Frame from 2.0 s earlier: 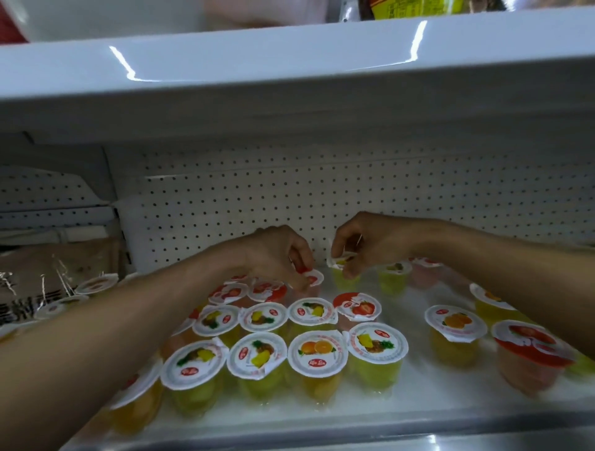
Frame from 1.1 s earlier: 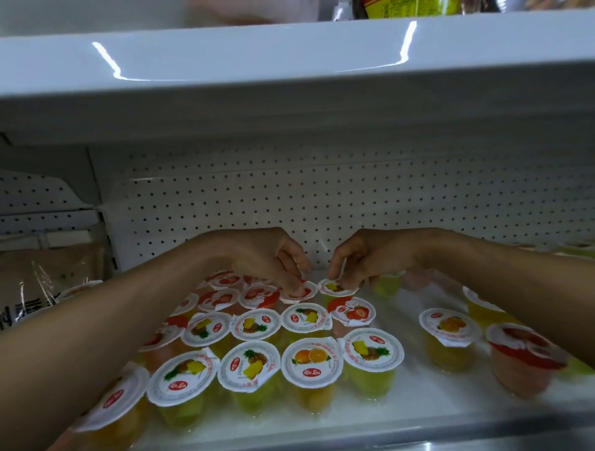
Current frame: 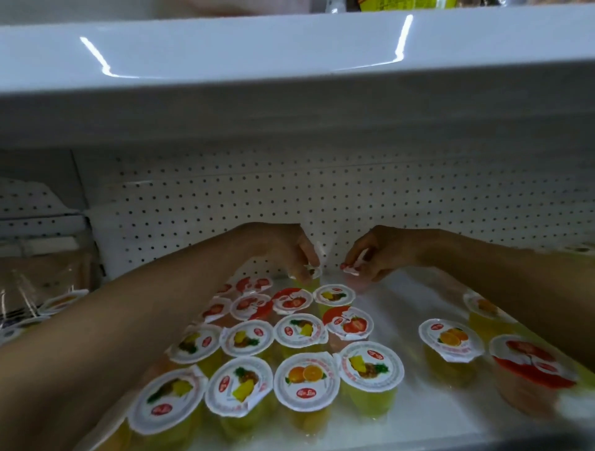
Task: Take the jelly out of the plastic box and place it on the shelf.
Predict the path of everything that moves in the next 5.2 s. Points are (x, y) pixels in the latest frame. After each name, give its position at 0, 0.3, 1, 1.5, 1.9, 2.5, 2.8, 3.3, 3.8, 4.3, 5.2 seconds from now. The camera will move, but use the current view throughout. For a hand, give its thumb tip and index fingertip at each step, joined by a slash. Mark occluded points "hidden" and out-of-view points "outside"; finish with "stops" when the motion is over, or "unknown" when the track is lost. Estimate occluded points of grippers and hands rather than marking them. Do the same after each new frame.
green pineapple jelly cup: (305, 280) (288, 278) (287, 279) (287, 280) hidden hidden hidden hidden hidden hidden hidden
pink strawberry jelly cup: (356, 273) (321, 275) stops
orange jelly cup: (450, 352) (450, 352) (450, 352) (450, 352) (450, 352) (450, 352) (441, 362) (420, 373) stops
pink strawberry jelly cup: (530, 374) (530, 374) (530, 374) (530, 374) (530, 374) (530, 374) (529, 380) (489, 369) (481, 363) stops
orange jelly cup: (489, 315) (489, 315) (489, 315) (489, 315) (489, 315) hidden hidden hidden hidden (502, 324) (393, 307)
green pineapple jelly cup: hidden hidden hidden hidden (593, 386) hidden hidden hidden hidden outside (458, 310)
right hand: (358, 285)/(345, 269) (328, 275)/(317, 271) (321, 279)/(310, 275) (327, 259)/(312, 249) (380, 273)/(363, 266) (558, 413)/(494, 335) (552, 405)/(509, 351) (502, 391)/(467, 333) (521, 381)/(467, 313) outside/(565, 322) (457, 328)/(443, 305)

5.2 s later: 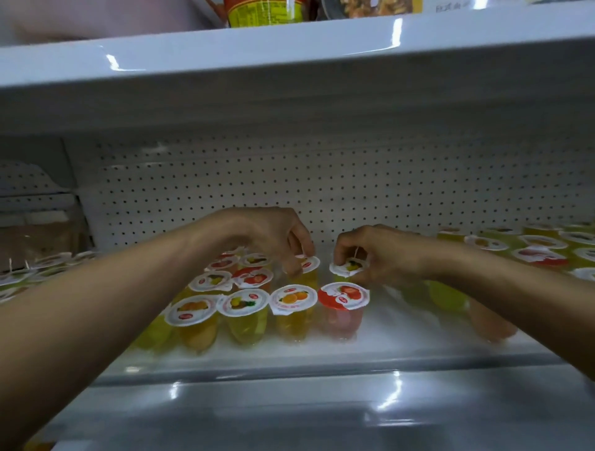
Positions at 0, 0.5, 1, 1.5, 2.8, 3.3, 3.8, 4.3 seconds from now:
orange jelly cup: (304, 271) (297, 274) (290, 277) stops
green pineapple jelly cup: (348, 272) (329, 272) stops
green pineapple jelly cup: hidden hidden hidden hidden (342, 222) (292, 253) (292, 258) (292, 260)
green pineapple jelly cup: hidden hidden hidden hidden (399, 228) (333, 253) (324, 256) (328, 257)
right hand: (340, 284)/(335, 266) (338, 287)/(315, 266) (343, 287)/(318, 269) (348, 286)/(323, 271) (392, 220)/(386, 213) (333, 247)/(325, 245) (324, 253)/(318, 244) (332, 257)/(328, 253)

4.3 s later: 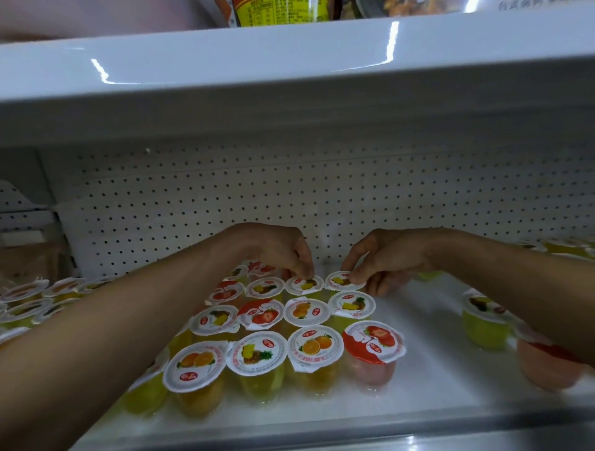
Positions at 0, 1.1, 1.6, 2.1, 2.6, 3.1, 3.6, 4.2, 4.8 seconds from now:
pink strawberry jelly cup: (394, 283) (377, 265) (334, 266) (295, 267) stops
green pineapple jelly cup: (428, 275) (428, 261) (352, 264) (329, 265) stops
green pineapple jelly cup: (488, 319) (488, 319) (488, 319) (488, 319) (488, 319) (488, 319) (488, 319) (469, 332) (432, 348)
pink strawberry jelly cup: (550, 359) (550, 359) (550, 359) (550, 359) (550, 359) (550, 359) (550, 359) (556, 354) (475, 339)
left hand: (307, 275)/(305, 274) (388, 268)/(390, 261) unknown
right hand: (350, 283)/(343, 277) (432, 265)/(422, 255) (356, 265)/(352, 254) (332, 266)/(328, 254) (328, 268)/(325, 257) (383, 267)/(365, 255) (588, 362)/(520, 292) (571, 367)/(525, 317) (513, 366)/(481, 336)

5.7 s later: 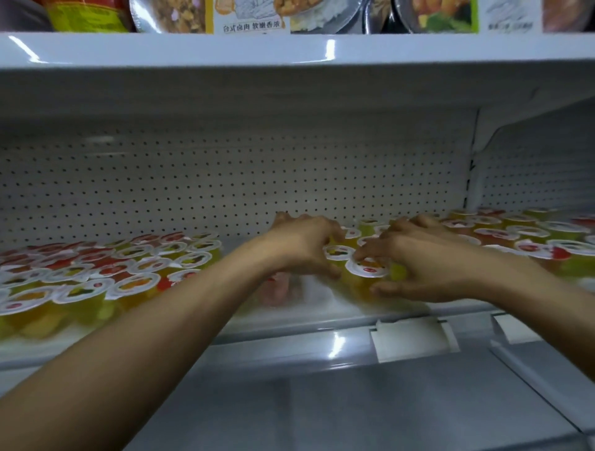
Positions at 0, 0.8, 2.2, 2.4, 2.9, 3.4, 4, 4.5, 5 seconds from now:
yellow-green pineapple jelly cup: (338, 260) (252, 232) (233, 258) stops
orange jelly cup: (367, 277) (308, 251) (269, 255) stops
orange jelly cup: hidden hidden hidden hidden hidden hidden (320, 229) (328, 230) (288, 234)
left hand: (346, 276)/(346, 238) (252, 237)/(258, 214) (237, 248)/(246, 250) (216, 204)/(231, 201) (175, 250)/(188, 240) (189, 225)/(196, 228) (256, 217)/(267, 211) (336, 226)/(336, 214) (287, 237)/(298, 227)
right hand: (362, 281)/(342, 247) (297, 259)/(292, 242) (280, 249)/(257, 246) (259, 227)/(244, 227) (223, 239)/(229, 247) (231, 248)/(215, 248) (315, 217)/(306, 217) (338, 235)/(334, 228) (328, 238)/(323, 233)

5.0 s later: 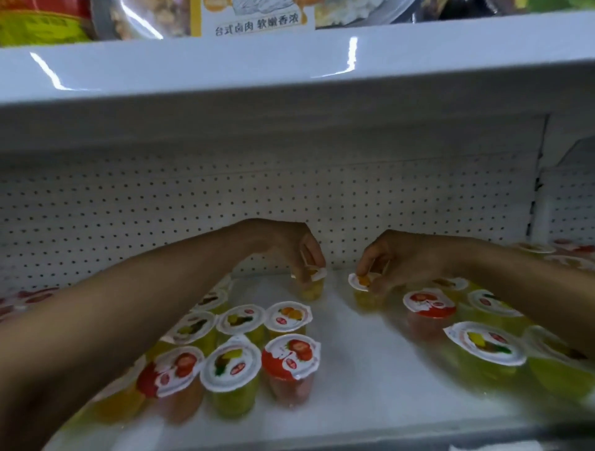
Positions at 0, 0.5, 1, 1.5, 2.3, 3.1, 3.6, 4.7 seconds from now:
orange jelly cup: (310, 282) (248, 291) (248, 297) (244, 297) (244, 297) (244, 297) (244, 297) hidden
orange jelly cup: (367, 289) (287, 289) (282, 294) (283, 295) (283, 295) (283, 295) (283, 295) hidden
green pineapple jelly cup: hidden hidden hidden (406, 271) (405, 273) (249, 277) (246, 278) hidden
orange jelly cup: hidden hidden hidden (440, 285) (432, 281) (289, 274) (280, 276) hidden
left hand: (308, 284)/(322, 269) (243, 295)/(263, 277) (232, 293)/(253, 276) (351, 257)/(358, 245) (412, 282)/(420, 261) (243, 275)/(257, 266) (240, 271)/(253, 264) (345, 390)/(313, 326)
right hand: (363, 295)/(355, 283) (288, 297)/(274, 285) (289, 301)/(273, 290) (406, 257)/(388, 249) (443, 294)/(419, 274) (290, 286)/(281, 270) (295, 282)/(272, 274) (464, 335)/(440, 287)

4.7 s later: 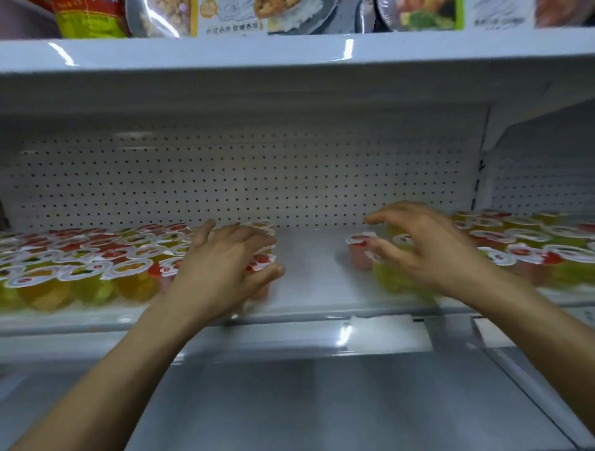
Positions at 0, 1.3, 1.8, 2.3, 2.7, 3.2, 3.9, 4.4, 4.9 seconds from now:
green pineapple jelly cup: (390, 272) (298, 274) (301, 277) (301, 277) (301, 277) (301, 277) (301, 277) (301, 277) hidden
pink strawberry jelly cup: (362, 249) (362, 249) (362, 249) (322, 246) (290, 248) (293, 246) (297, 243) stops
green pineapple jelly cup: (408, 252) (408, 252) (408, 252) (408, 252) (408, 252) (410, 251) (349, 249) (335, 245) (338, 243)
left hand: (284, 267)/(274, 245) (311, 288)/(301, 262) (303, 292)/(284, 248) (285, 293)/(264, 252) (283, 290)/(264, 255) (336, 290)/(318, 252) (337, 294)/(325, 262) (332, 289)/(326, 259) (357, 280)/(339, 248)
right hand: (365, 240)/(360, 216) (328, 284)/(329, 254) (365, 229)/(354, 222) (333, 241)/(319, 240) (303, 240)/(288, 244) (407, 258)/(395, 233) (354, 240)/(350, 238) (343, 256)/(341, 247) (360, 245)/(342, 230)

